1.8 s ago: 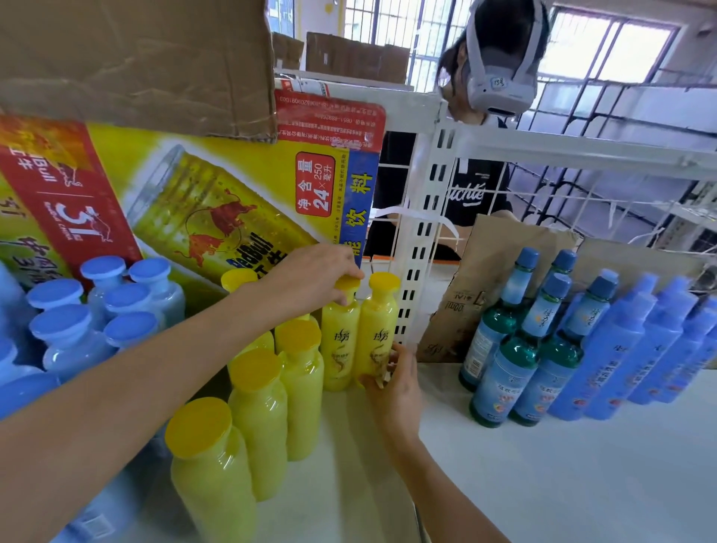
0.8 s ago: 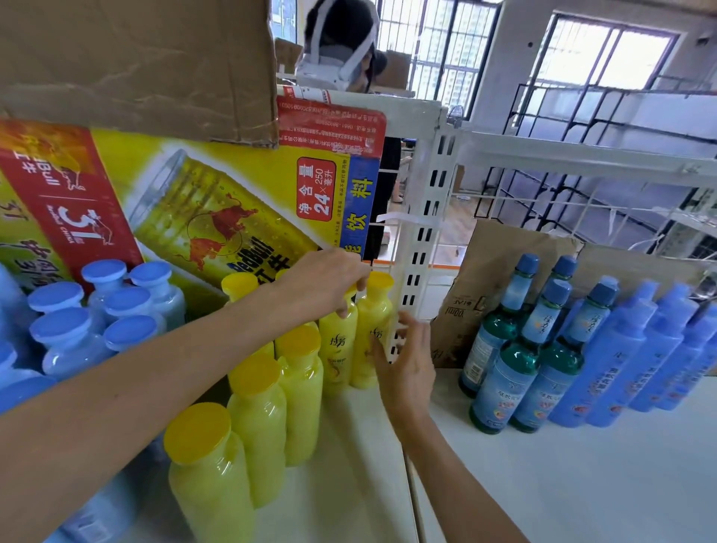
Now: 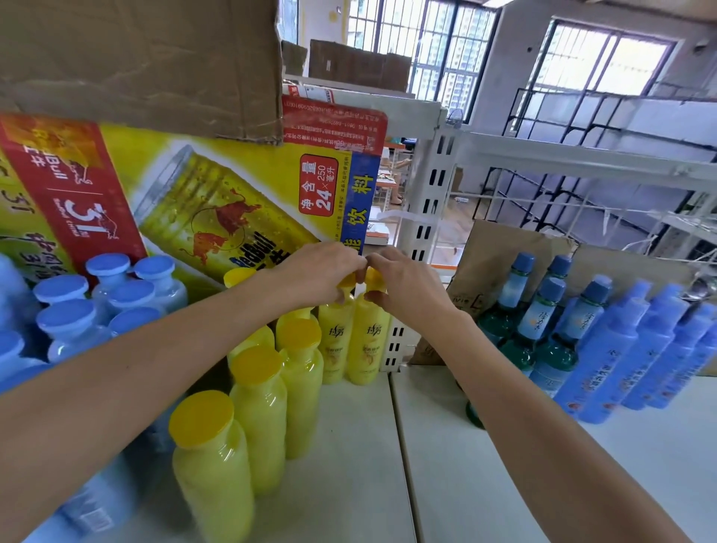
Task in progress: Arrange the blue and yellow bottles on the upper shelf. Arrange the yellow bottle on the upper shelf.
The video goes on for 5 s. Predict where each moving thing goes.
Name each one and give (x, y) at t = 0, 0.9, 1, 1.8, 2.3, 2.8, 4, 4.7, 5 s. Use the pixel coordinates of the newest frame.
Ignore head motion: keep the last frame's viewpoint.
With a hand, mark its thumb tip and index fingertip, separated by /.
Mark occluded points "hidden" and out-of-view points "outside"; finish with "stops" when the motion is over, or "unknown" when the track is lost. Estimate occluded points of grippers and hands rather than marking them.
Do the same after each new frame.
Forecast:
yellow bottle: (335, 333) (336, 335) (335, 335) (335, 336) (341, 285) stops
yellow bottle: (369, 333) (371, 334) (370, 334) (368, 335) (378, 291) stops
yellow bottle: (294, 317) (294, 317) (294, 317) (294, 317) (294, 317) (292, 315) (327, 362) (337, 364) (337, 366)
yellow bottle: (300, 389) (300, 389) (300, 389) (300, 389) (300, 389) (305, 390) (373, 368) (378, 363) (377, 363)
left hand: (348, 298)/(361, 275) (350, 296)/(362, 277) (351, 297)/(363, 275) (351, 297)/(364, 269) (311, 279)/(319, 258) (291, 314)/(313, 289) (337, 318)/(358, 288) (366, 327)/(371, 298) (354, 324)/(373, 297)
right hand: (362, 287)/(362, 264) (366, 285)/(365, 265) (365, 284)/(366, 265) (363, 287)/(365, 261) (353, 289)/(353, 268) (285, 355)/(278, 319) (381, 330)/(363, 302) (375, 332)/(371, 292) (370, 327)/(386, 291)

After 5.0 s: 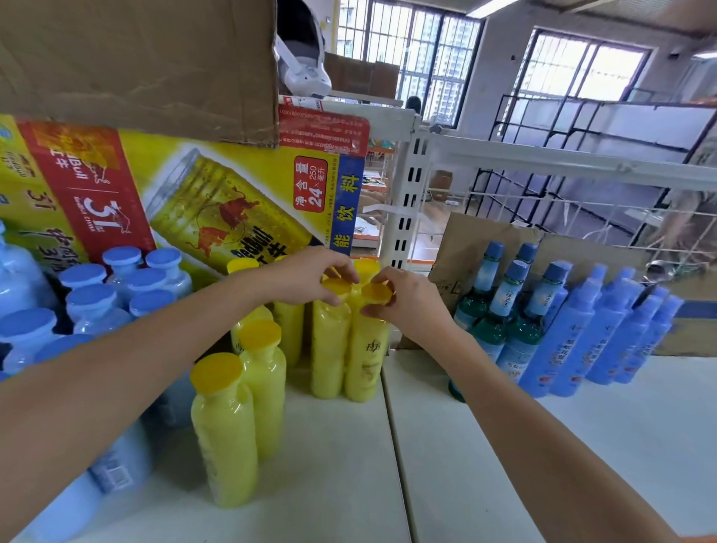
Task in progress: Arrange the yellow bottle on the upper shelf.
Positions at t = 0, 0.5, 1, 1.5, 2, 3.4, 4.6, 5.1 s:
yellow bottle: (329, 340) (329, 343) (328, 343) (327, 341) (327, 341) (326, 342) (310, 353) (310, 353)
yellow bottle: (366, 344) (366, 344) (363, 339) (363, 338) (363, 338) (363, 338) (332, 356) (332, 356)
yellow bottle: (288, 325) (288, 325) (288, 325) (288, 325) (288, 325) (288, 325) (287, 303) (285, 300)
left hand: (343, 304)/(360, 281) (352, 296)/(354, 277) (345, 311)/(356, 282) (339, 306)/(354, 283) (336, 305)/(353, 282) (339, 316)/(354, 268) (263, 314)/(265, 280) (254, 288)/(256, 257)
right hand: (359, 308)/(372, 277) (361, 310)/(373, 281) (357, 311)/(372, 280) (352, 349)/(369, 323) (351, 350)/(368, 326) (328, 367)/(391, 304) (283, 284)/(272, 248) (270, 276)/(260, 249)

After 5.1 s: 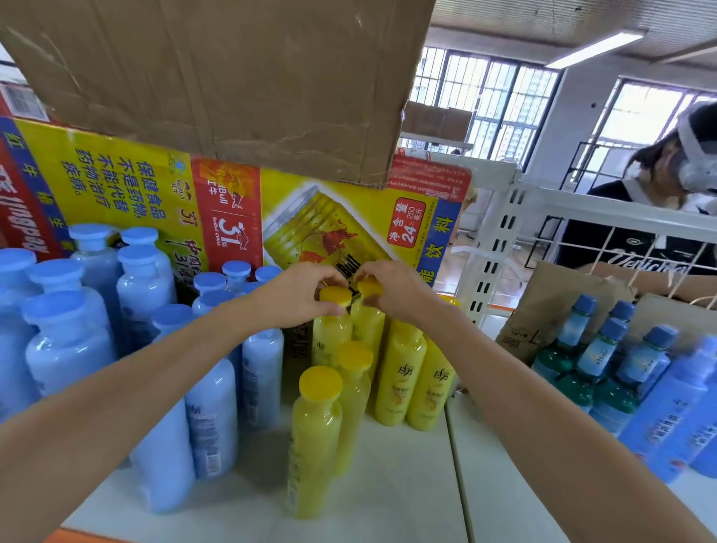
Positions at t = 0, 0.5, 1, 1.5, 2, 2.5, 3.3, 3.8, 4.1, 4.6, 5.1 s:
yellow bottle: (330, 336) (344, 271) (438, 296) (418, 399) (417, 402) (414, 401) (408, 403) (407, 404) (407, 403) (406, 396) (404, 396)
yellow bottle: (367, 325) (396, 255) (500, 315) (486, 419) (464, 416) (461, 416) (454, 416) (456, 419) (456, 417) (456, 405) (456, 406)
left hand: (349, 311)/(351, 283) (372, 206)/(376, 178) (468, 232)/(478, 207) (436, 367)/(456, 338) (425, 368)/(455, 352) (447, 361)/(439, 335) (441, 367)/(439, 340) (435, 368)/(443, 342) (433, 372)/(442, 344) (432, 365)/(439, 337) (431, 363)/(437, 334)
right hand: (359, 301)/(353, 275) (405, 199)/(398, 171) (497, 245)/(487, 215) (471, 362)/(468, 333) (447, 363)/(456, 338) (434, 434)/(456, 386) (418, 455)/(444, 417) (417, 455)/(443, 421) (418, 450)/(443, 419) (418, 436)/(441, 405) (417, 437)/(440, 404)

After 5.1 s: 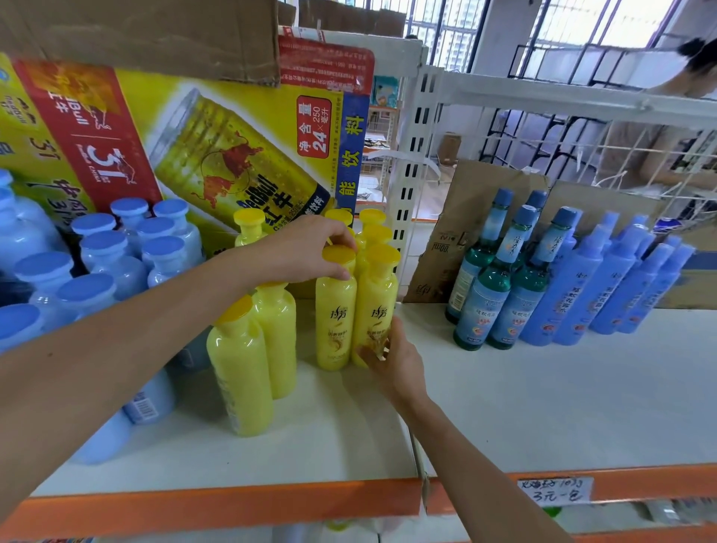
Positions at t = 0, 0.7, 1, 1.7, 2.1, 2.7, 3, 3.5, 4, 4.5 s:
yellow bottle: (335, 311) (335, 312) (336, 312) (334, 266) stops
yellow bottle: (375, 308) (375, 306) (376, 306) (337, 303) stops
yellow bottle: (240, 367) (240, 367) (240, 367) (240, 367) (240, 367) (235, 371) (239, 382) (316, 372) (319, 368) (324, 363)
yellow bottle: (276, 335) (276, 335) (276, 335) (276, 335) (276, 335) (273, 335) (283, 353) (366, 363) (371, 361) (377, 357)
left hand: (355, 274)/(360, 246) (343, 292)/(361, 249) (344, 293)/(362, 250) (338, 263)/(342, 227) (252, 269)/(263, 253) (241, 330)/(245, 292) (249, 340)/(256, 309) (322, 328)/(336, 302) (343, 371)/(331, 288) (333, 407)/(318, 349)
right hand: (356, 348)/(376, 315) (335, 351)/(379, 309) (335, 351)/(379, 311) (365, 335)/(407, 277) (320, 294)/(323, 241) (267, 300)/(259, 260) (287, 318)/(279, 276) (371, 327)/(371, 284) (372, 346)/(395, 300) (349, 400)/(378, 351)

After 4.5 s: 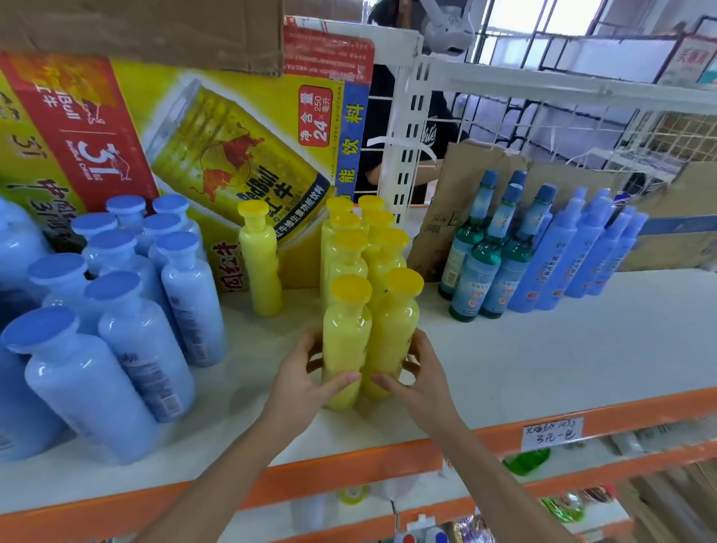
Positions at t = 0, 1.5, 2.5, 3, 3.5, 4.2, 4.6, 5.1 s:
yellow bottle: (345, 343) (350, 328) (352, 319) (360, 321) stops
yellow bottle: (391, 334) (392, 324) (391, 313) (402, 317) stops
yellow bottle: (261, 259) (261, 259) (261, 259) (261, 259) (262, 263) (271, 294) (307, 348) (359, 367)
left hand: (364, 379)/(340, 330) (354, 380)/(348, 338) (353, 366)/(333, 328) (319, 310)/(299, 271) (282, 239)/(243, 207) (300, 280)/(268, 258) (334, 349)/(302, 308) (385, 381)/(355, 323)
right hand: (370, 375)/(392, 328) (375, 367)/(396, 327) (375, 352)/(394, 314) (389, 323)/(411, 257) (335, 254)/(332, 213) (337, 252)/(328, 224) (346, 257)/(340, 239) (421, 345)/(403, 329)

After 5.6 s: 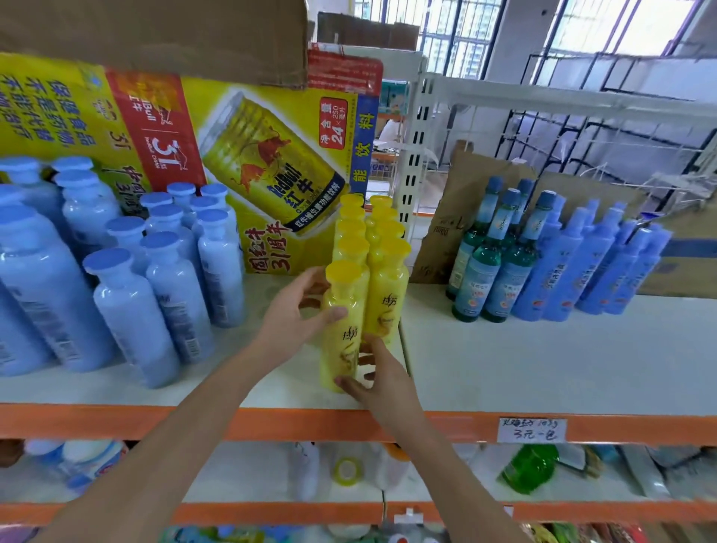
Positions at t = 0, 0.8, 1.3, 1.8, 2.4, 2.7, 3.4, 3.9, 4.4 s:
light blue bottle: (136, 319) (136, 319) (136, 319) (136, 319) (136, 319) (136, 319) (136, 319) (136, 320) (154, 323)
light blue bottle: (179, 299) (179, 299) (179, 299) (179, 299) (179, 299) (179, 299) (179, 299) (185, 300) (204, 312)
left hand: (355, 311)/(344, 271) (369, 268)/(379, 241) (371, 271)/(380, 242) (357, 298)/(341, 232) (360, 300)/(338, 235) (340, 275)/(329, 215) (117, 259)/(125, 239) (118, 274)/(130, 248) (143, 276)/(149, 245)
right hand: (333, 376)/(352, 332) (330, 363)/(359, 336) (327, 365)/(358, 334) (335, 363)/(358, 321) (333, 362)/(357, 324) (351, 309)/(384, 250) (184, 259)/(172, 208) (159, 261)/(147, 233) (187, 265)/(179, 237)

